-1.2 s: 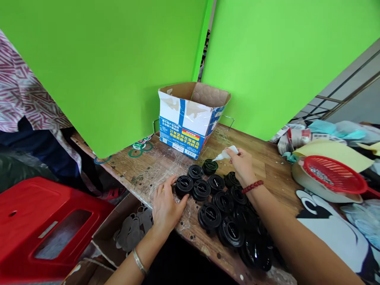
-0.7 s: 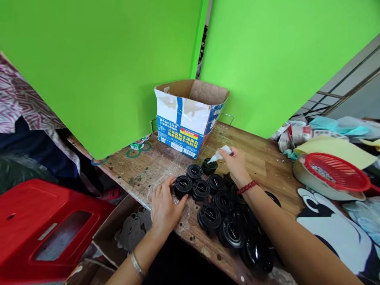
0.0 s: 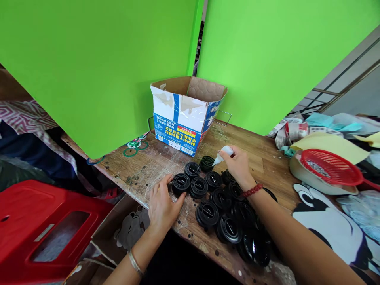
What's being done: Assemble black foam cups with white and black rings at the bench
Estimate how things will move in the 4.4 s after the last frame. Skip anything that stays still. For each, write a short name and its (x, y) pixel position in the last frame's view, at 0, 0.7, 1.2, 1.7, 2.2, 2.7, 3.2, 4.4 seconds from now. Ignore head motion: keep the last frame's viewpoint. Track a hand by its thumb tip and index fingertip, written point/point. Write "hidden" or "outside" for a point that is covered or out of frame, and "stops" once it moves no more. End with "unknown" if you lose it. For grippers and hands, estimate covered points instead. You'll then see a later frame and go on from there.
small white glue bottle: (223, 154) (217, 146) (222, 148) (235, 162) (230, 174) (220, 168) (231, 165) (248, 164)
right hand: (220, 151)/(222, 154) (214, 143)/(217, 146) (218, 144)/(222, 147) (234, 155)/(234, 159) (227, 169)/(229, 172) (216, 166)/(218, 168) (227, 162)/(229, 165) (247, 158)/(247, 162)

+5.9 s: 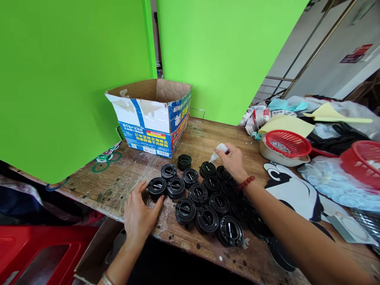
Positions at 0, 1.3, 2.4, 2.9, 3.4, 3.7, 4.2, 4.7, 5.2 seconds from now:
small white glue bottle: (219, 151) (237, 162) (232, 156) (243, 166) (240, 168) (230, 167) (233, 173) (218, 167) (245, 166)
right hand: (216, 149)/(218, 152) (235, 157)/(238, 161) (229, 155)/(233, 159) (239, 163)/(242, 167) (239, 162)/(241, 166) (229, 163)/(230, 166) (229, 170)/(231, 174) (214, 165)/(217, 168) (246, 160)/(248, 164)

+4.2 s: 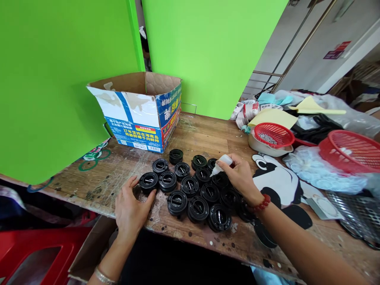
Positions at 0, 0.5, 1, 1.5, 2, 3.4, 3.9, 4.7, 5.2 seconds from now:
small white glue bottle: (222, 164) (208, 159) (233, 157) (266, 171) (321, 207) (367, 238) stops
right hand: (218, 161)/(220, 165) (204, 157)/(207, 161) (234, 150)/(236, 155) (270, 166)/(271, 170) (320, 205)/(314, 197) (316, 205)/(315, 206) (308, 202)/(309, 202) (283, 202)/(278, 203) (266, 218)/(257, 218)

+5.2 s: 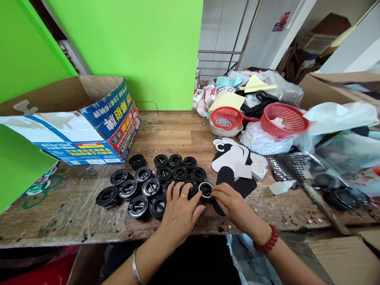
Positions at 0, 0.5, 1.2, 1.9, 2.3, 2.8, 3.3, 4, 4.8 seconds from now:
stack of white square sheets with rings: (259, 170) (259, 170) (252, 162) (200, 210) (186, 201) (173, 200) (179, 200) (188, 207) (160, 198)
thin white ring: hidden hidden hidden hidden (204, 178) (198, 173) stops
left hand: (200, 205)/(202, 193) (199, 204)/(202, 190) (197, 200)/(200, 195) (203, 204)/(206, 197) (190, 197)/(188, 185) (170, 194)/(174, 186) (182, 197)/(178, 186) (190, 199)/(190, 193) (163, 192)/(162, 186)
right hand: (215, 196)/(209, 198) (229, 183)/(225, 181) (252, 170)/(255, 156) (205, 212)/(196, 196) (207, 173)/(203, 174) (200, 172)/(197, 169) (194, 181)/(193, 178) (209, 198)/(208, 191) (192, 157)/(190, 157)

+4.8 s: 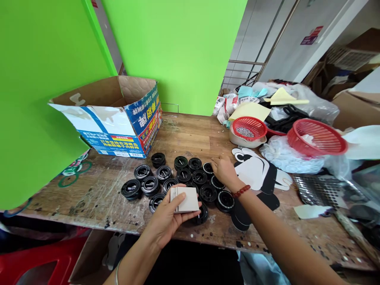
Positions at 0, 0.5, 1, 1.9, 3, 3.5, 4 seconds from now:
stack of white square sheets with rings: (185, 199) (187, 201) (196, 206) (181, 200) (181, 199) (203, 214) (206, 223)
loose white square paper sheets: hidden hidden (253, 214) (268, 221) stops
left hand: (187, 194)/(184, 187) (191, 196)/(187, 188) (205, 205)/(197, 192) (187, 198)/(183, 186) (188, 198)/(183, 186) (207, 207)/(204, 201) (209, 213)/(212, 209)
right hand: (211, 163)/(209, 162) (207, 170)/(205, 164) (246, 200)/(244, 203) (201, 172)/(198, 172) (206, 184)/(199, 181) (210, 201)/(207, 202) (242, 210)/(240, 209)

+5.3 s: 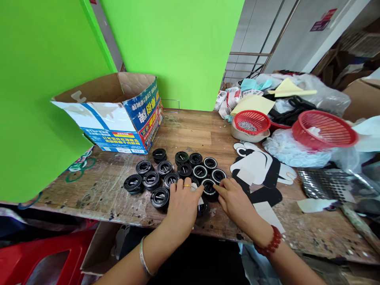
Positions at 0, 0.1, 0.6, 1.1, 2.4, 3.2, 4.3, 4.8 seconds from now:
stack of white square sheets with rings: (197, 195) (197, 195) (198, 194) (221, 228) (207, 235) (208, 234) (184, 238) (185, 235)
thin white ring: hidden hidden hidden hidden hidden hidden (194, 232) (199, 205)
loose white square paper sheets: (268, 216) (268, 216) (268, 216) (268, 216) (258, 185) outside hidden hidden
left hand: (193, 193)/(203, 188) (193, 194)/(203, 187) (198, 194)/(206, 183) (230, 228)/(227, 215) (208, 223)/(215, 216) (214, 226)/(211, 214) (192, 234)/(191, 220) (184, 242)/(188, 210)
right hand: (220, 192)/(213, 190) (221, 192)/(213, 189) (217, 197)/(212, 192) (243, 212)/(244, 217) (259, 188)/(259, 179) outside/(317, 273) (197, 219)/(193, 227) (204, 197)/(200, 203)

